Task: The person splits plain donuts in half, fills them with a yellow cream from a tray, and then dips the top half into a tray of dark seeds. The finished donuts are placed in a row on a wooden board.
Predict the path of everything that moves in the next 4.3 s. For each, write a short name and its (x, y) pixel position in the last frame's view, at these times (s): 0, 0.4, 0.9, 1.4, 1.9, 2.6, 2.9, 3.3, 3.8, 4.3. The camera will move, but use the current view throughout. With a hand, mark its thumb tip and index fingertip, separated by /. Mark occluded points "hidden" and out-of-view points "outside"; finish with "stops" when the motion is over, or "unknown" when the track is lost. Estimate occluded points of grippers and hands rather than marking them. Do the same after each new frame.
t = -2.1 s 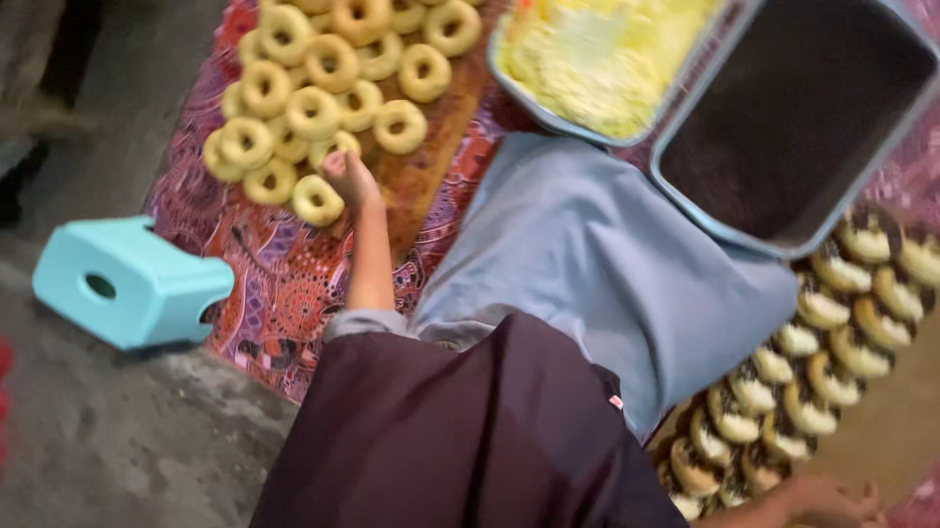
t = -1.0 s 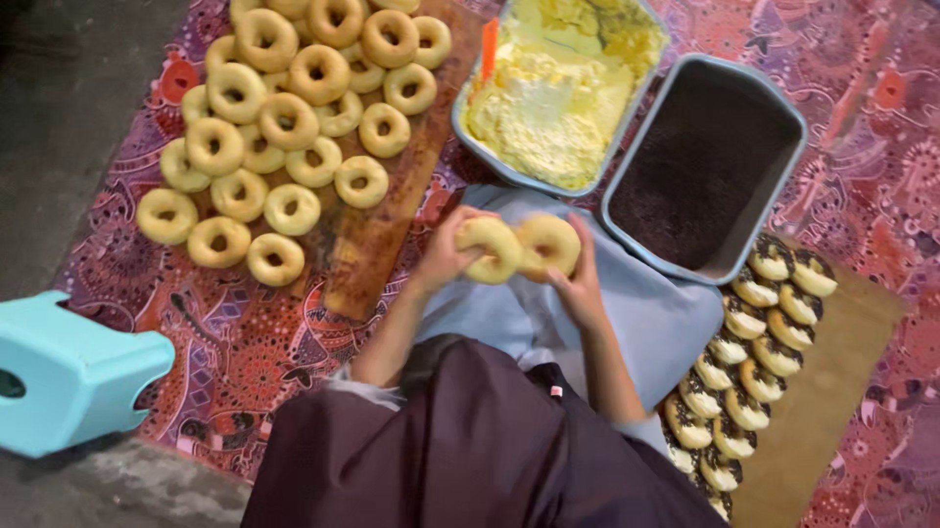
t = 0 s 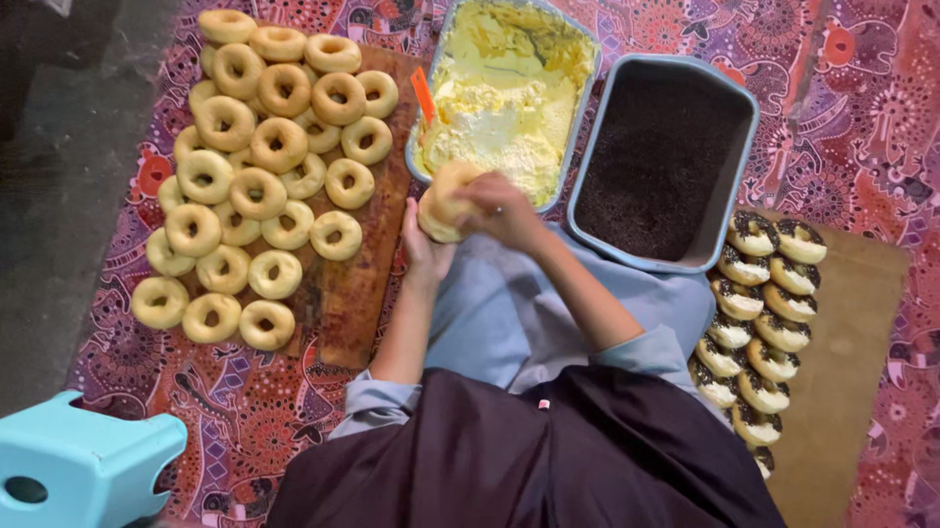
golden ring donut: (458, 192) (467, 186) (458, 211) (514, 211) (531, 182) (507, 228) (634, 195) (644, 203) outside outside
pale ring donut: (439, 219) (444, 222) (449, 230) (496, 216) (493, 238) (492, 235) (481, 237) (491, 246) (531, 261) (537, 269)
left hand: (411, 201)/(440, 187) (412, 208)/(441, 192) (419, 204)/(452, 188) (480, 240)/(480, 196) (455, 225)/(490, 206) (462, 223)/(499, 209) (444, 227)/(478, 213) (452, 235)/(484, 224) (470, 241)/(503, 228) (475, 244)/(507, 233)
right hand: (472, 212)/(466, 189) (473, 212)/(469, 189) (476, 228)/(469, 202) (512, 229)/(519, 204) (506, 224)/(514, 191) (517, 275)/(513, 233) (616, 199)/(627, 177) (660, 212)/(659, 202) outside outside

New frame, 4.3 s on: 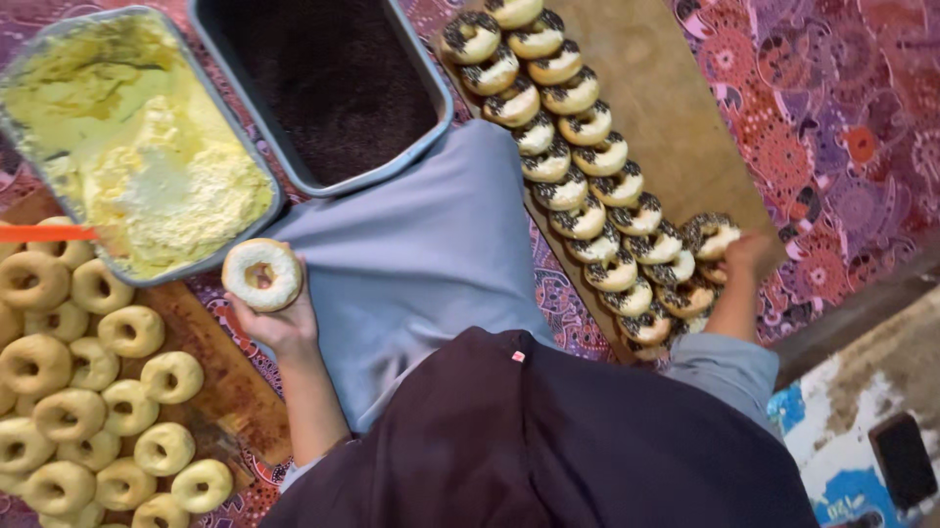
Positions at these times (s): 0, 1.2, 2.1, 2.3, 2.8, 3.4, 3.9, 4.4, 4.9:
golden ring donut: (711, 238) (665, 236) stops
pale ring donut: (263, 274) (347, 133) (704, 198) (692, 202) hidden hidden hidden hidden hidden
pale ring donut: (172, 378) (172, 378) (172, 378) (172, 378) (172, 378) (88, 362) (239, 320) (225, 306) (176, 315)
golden ring donut: (131, 331) (131, 331) (131, 331) (131, 331) (131, 331) (179, 306) (229, 280) (280, 308) (237, 255)
left hand: (221, 294)/(244, 253) (260, 277)/(277, 261) (194, 307)/(209, 292) (111, 398)/(124, 384) (159, 480)/(166, 471) (77, 376)/(72, 403) (196, 348)/(177, 330) (212, 332)/(210, 319) (165, 345)/(115, 356)
right hand: (758, 234)/(765, 223) (351, 139)/(341, 128) (729, 190)/(739, 175) (710, 193)/(717, 177) (640, 187)/(639, 164) (549, 124)/(536, 100) (354, 233)/(341, 183) (246, 308)/(241, 296) (195, 269)/(196, 258)

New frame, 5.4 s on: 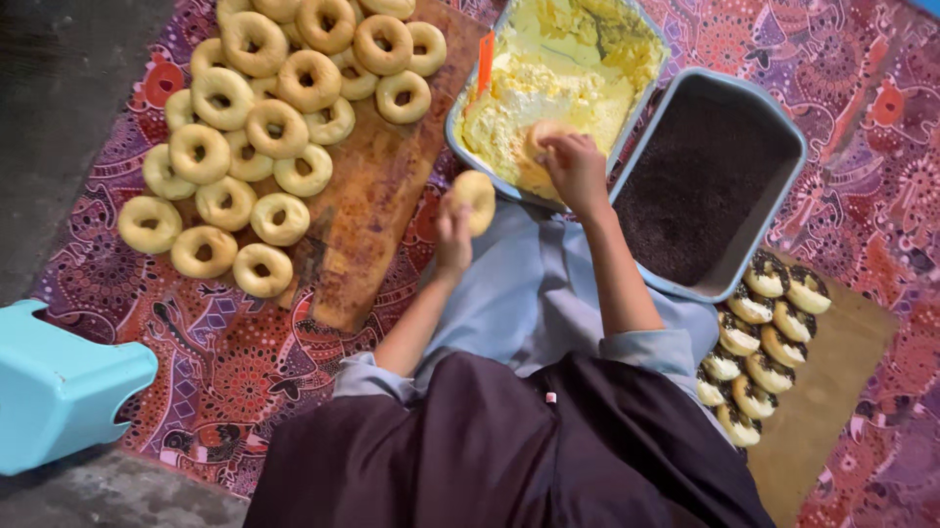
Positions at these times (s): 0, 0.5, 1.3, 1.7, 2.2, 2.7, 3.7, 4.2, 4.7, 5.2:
pale ring donut: (472, 202) (478, 207) (471, 216) (488, 226) (510, 234) (527, 246) (519, 249) (500, 237) (484, 237) (471, 219)
golden ring donut: (548, 142) (513, 153) (492, 197) (518, 231) (546, 241) (577, 256) (614, 263) (546, 259) (647, 216) (747, 304)
left hand: (464, 204)/(464, 187) (450, 199)/(472, 182) (443, 199)/(479, 185) (497, 225)/(511, 197) (515, 233)/(539, 225) (534, 244)/(564, 245) (523, 238)/(560, 240) (512, 231)/(547, 231) (486, 213)/(518, 210) (490, 210)/(517, 207)
right hand: (544, 158)/(541, 146) (511, 177)/(508, 161) (508, 222)/(509, 189) (545, 251)/(548, 227) (554, 270)/(573, 237) (590, 278)/(615, 254) (593, 303)/(621, 280) (570, 307)/(587, 258) (650, 225)/(657, 210) (774, 333)/(780, 306)

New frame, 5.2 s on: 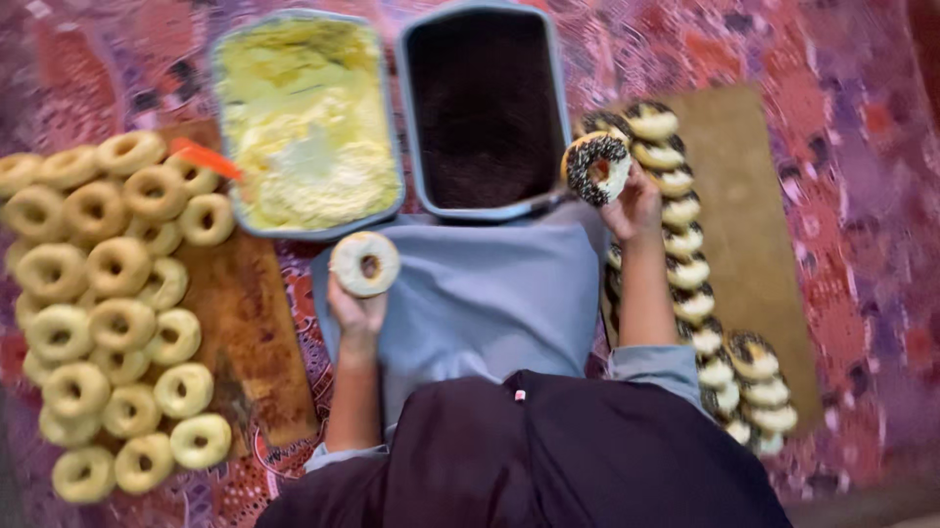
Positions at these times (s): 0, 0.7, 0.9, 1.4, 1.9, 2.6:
pale ring donut: (364, 264) (384, 255) (390, 257) (476, 276) (517, 126) (555, 200)
golden ring donut: (596, 167) (760, 304) (740, 311) (738, 321) stops
left hand: (332, 263)/(352, 244) (351, 254)/(377, 229) (359, 258)/(387, 230) (444, 259)/(473, 252) (351, 269)/(331, 260) (397, 276)/(363, 249)
right hand: (627, 177)/(614, 152) (772, 309)/(797, 301) (757, 315)/(771, 307) (669, 263)/(651, 244) (514, 140)/(506, 121) (590, 198)/(578, 183)

